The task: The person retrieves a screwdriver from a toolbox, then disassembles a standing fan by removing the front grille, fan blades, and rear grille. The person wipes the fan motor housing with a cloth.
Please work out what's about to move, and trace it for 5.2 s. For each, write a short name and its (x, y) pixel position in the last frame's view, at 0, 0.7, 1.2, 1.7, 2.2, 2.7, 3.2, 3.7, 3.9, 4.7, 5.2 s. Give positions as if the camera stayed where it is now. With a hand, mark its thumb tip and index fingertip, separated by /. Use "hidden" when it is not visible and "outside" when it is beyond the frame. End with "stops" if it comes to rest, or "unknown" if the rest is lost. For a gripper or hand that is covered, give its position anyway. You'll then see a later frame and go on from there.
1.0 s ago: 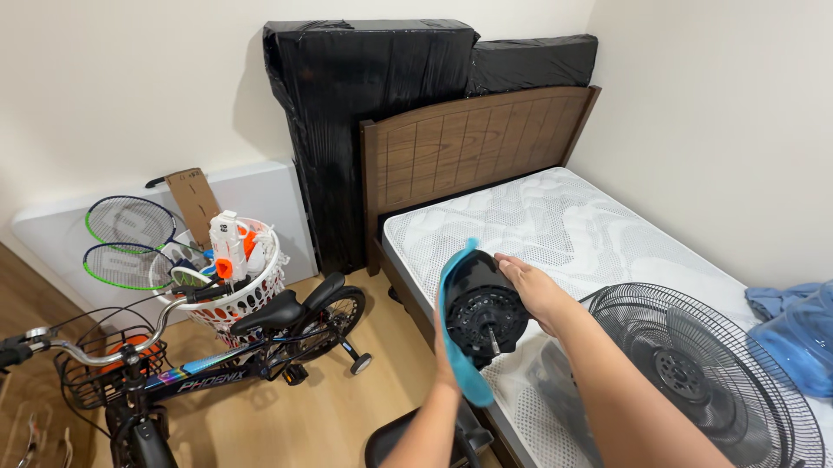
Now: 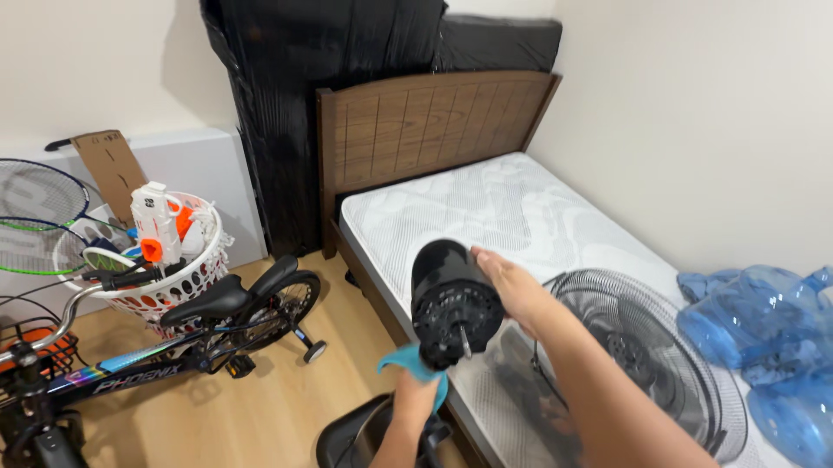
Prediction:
teal cleaning cloth: (414, 365) (593, 446) (462, 312) (486, 342) (478, 413) (438, 389) (436, 402) (479, 420) (446, 452) outside outside
left hand: (443, 371)/(432, 359) outside (446, 295)/(440, 291) (439, 281)/(434, 269) (454, 271)/(442, 261) (456, 279)/(440, 264) (482, 377)/(463, 337) (425, 405)/(406, 387) outside (433, 447)/(443, 454) (430, 442)/(443, 448)
right hand: (484, 258)/(471, 253) (504, 366)/(479, 352) (483, 304)/(467, 287) (484, 292)/(475, 264) (455, 378)/(456, 371) (439, 367)/(450, 338) (428, 370)/(421, 359) (490, 419)/(480, 414) (437, 434)/(451, 431) (438, 456)/(430, 458) outside

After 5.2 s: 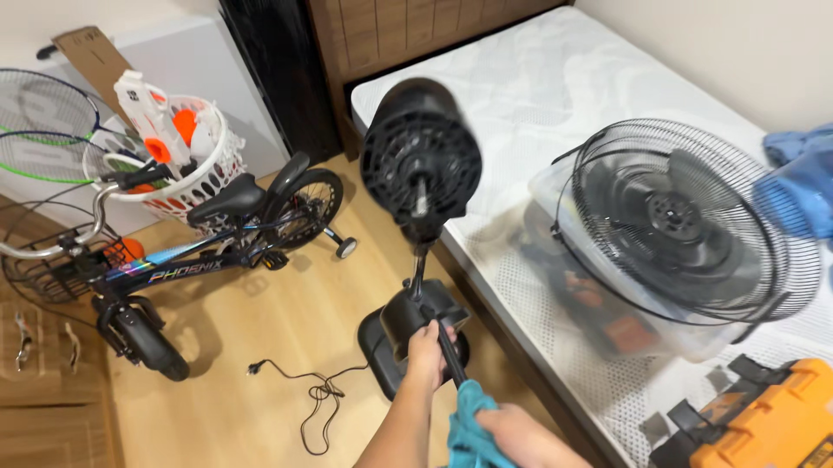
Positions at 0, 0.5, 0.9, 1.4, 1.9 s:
teal cleaning cloth: (474, 426) (507, 406) (576, 314) (545, 336) (467, 300)
left hand: (433, 319)/(447, 324) (484, 358)/(479, 324) (449, 346)/(440, 330) (501, 428)/(491, 400) (439, 362)/(425, 320)
right hand: (470, 410)/(459, 418) (502, 344)/(479, 367) (546, 368)/(520, 299) (586, 289)/(563, 309) (445, 316)/(450, 307)

